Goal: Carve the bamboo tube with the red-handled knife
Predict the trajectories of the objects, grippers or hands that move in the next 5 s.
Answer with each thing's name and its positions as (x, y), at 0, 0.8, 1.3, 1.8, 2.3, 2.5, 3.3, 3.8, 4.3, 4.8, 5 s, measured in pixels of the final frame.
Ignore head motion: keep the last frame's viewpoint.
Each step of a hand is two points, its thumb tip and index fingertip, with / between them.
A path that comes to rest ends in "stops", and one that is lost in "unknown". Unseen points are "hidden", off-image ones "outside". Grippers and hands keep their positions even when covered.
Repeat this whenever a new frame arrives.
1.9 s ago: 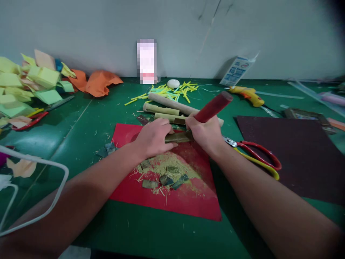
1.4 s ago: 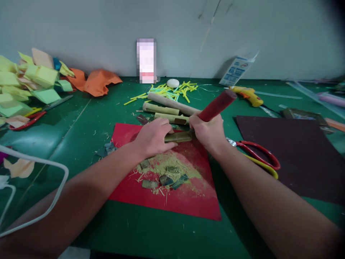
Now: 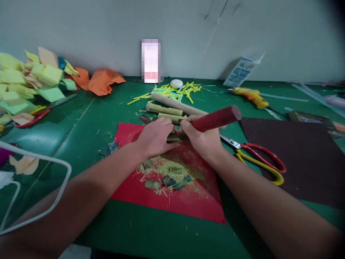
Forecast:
red-handled carving knife: (208, 122) (208, 121) (196, 135) (176, 129) (156, 122) (154, 122) (159, 128) (163, 134) (161, 135) (167, 138) (167, 139)
short green bamboo tube: (172, 137) (173, 138) (172, 141) (178, 138) (178, 137) (177, 140) (175, 145) (173, 150) stops
left hand: (178, 142)/(172, 136) (177, 143)/(171, 135) (193, 148)/(187, 119) unknown
right hand: (182, 123)/(185, 132) (181, 119)/(184, 129) (175, 132)/(180, 137) (177, 128)/(181, 123) (183, 141)/(182, 135) (185, 141)/(181, 136) (194, 130)/(183, 130) (188, 133)/(179, 137) (188, 136)/(179, 141) (190, 135)/(180, 140) (191, 136)/(180, 140)

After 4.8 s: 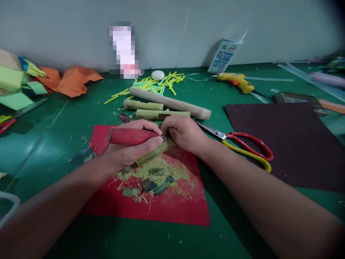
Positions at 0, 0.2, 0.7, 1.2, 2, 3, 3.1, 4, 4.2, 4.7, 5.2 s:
red-handled carving knife: (138, 137) (140, 138) (128, 133) (134, 138) (137, 145) (122, 153) (121, 149) (114, 132) (115, 133) (119, 136) (119, 125)
short green bamboo tube: (155, 151) (155, 152) (154, 150) (154, 152) (163, 149) (155, 151) (155, 151) (149, 148) stops
left hand: (162, 138)/(162, 134) (162, 141)/(163, 133) (156, 129)/(154, 138) (160, 137)/(159, 136) (160, 143)/(162, 145) (150, 148)/(151, 151) (150, 146)/(150, 150) (139, 129)/(141, 138) (140, 130)/(142, 140) (147, 132)/(144, 141) (151, 128)/(144, 138)
right hand: (171, 130)/(162, 136) (172, 131)/(161, 136) (171, 130)/(162, 137) (171, 130)/(162, 137) (170, 131)/(160, 137) (169, 130)/(161, 138) (169, 130)/(161, 137) (157, 151)/(154, 142) (157, 152)/(153, 142) (153, 155)/(152, 142) (156, 149)/(153, 140)

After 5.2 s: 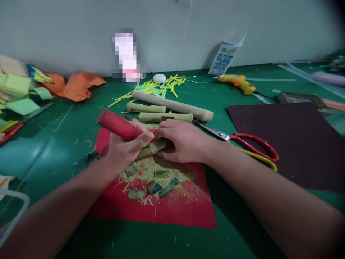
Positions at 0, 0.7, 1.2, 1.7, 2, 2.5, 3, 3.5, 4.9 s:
red-handled carving knife: (125, 129) (125, 128) (124, 134) (119, 129) (123, 132) (117, 123) (86, 120) (84, 122) (87, 131)
short green bamboo tube: (153, 148) (153, 146) (154, 146) (153, 144) (154, 142) (150, 145) (145, 140) (144, 139) (171, 124)
left hand: (157, 131)/(149, 141) (150, 125)/(148, 135) (152, 129)/(149, 142) (150, 124)/(148, 138) (156, 121)/(153, 115) (146, 118)/(144, 131) (117, 105)/(121, 120) (106, 105)/(114, 115) (98, 102)/(128, 113)
right hand: (160, 151)/(157, 142) (158, 151)/(157, 139) (157, 151)/(158, 140) (150, 152)/(159, 137) (153, 142)/(150, 132) (156, 150)/(157, 140) (151, 145)/(155, 138) (150, 145)/(151, 138) (167, 100)/(160, 104)

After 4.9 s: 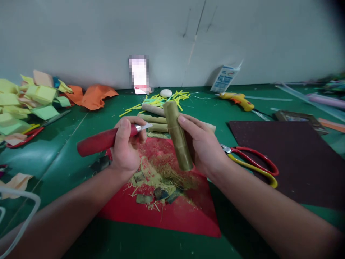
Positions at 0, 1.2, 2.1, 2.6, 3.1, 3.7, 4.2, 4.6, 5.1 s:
red-handled carving knife: (112, 139) (130, 135) (140, 141) (148, 137) (152, 130) (141, 135) (140, 132) (140, 140) (137, 132)
short green bamboo tube: (178, 136) (158, 154) (162, 154) (164, 151) (163, 150) (162, 150) (162, 150) (163, 149) (160, 150)
left hand: (124, 117)/(144, 125) (154, 128)/(156, 140) (159, 140)/(157, 149) (161, 139)/(157, 147) (163, 139)/(157, 144) (157, 139)/(151, 147) (157, 137)/(152, 146) (159, 141)/(153, 150) (157, 134)/(153, 144)
right hand: (176, 116)/(169, 117) (165, 161)/(166, 158) (158, 159)/(163, 152) (158, 157)/(162, 150) (158, 156)/(164, 151) (159, 156)/(166, 152) (158, 156)/(165, 151) (158, 155)/(165, 152) (158, 157)/(163, 150)

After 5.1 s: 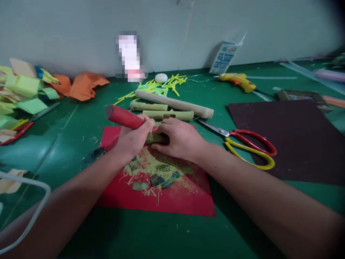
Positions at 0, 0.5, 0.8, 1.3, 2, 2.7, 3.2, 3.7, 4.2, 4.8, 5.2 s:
red-handled carving knife: (129, 120) (126, 123) (127, 125) (129, 129) (128, 127) (139, 131) (135, 125) (132, 120) (136, 128) (134, 122) (136, 123)

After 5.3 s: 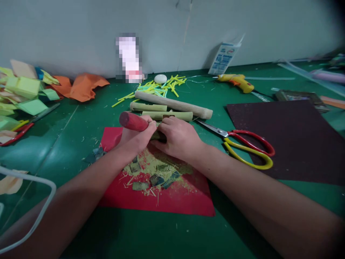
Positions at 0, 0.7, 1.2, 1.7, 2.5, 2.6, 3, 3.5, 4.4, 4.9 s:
red-handled carving knife: (137, 123) (132, 119) (135, 120) (132, 121) (129, 118) (124, 119) (134, 120) (134, 119) (132, 121) (137, 122)
left hand: (154, 122)/(149, 131) (149, 125)/(144, 133) (152, 122)/(146, 131) (151, 123)/(145, 132) (149, 127)/(142, 135) (147, 126)/(141, 134) (151, 124)/(145, 131) (152, 124)/(146, 132) (151, 123)/(145, 132) (154, 125)/(150, 133)

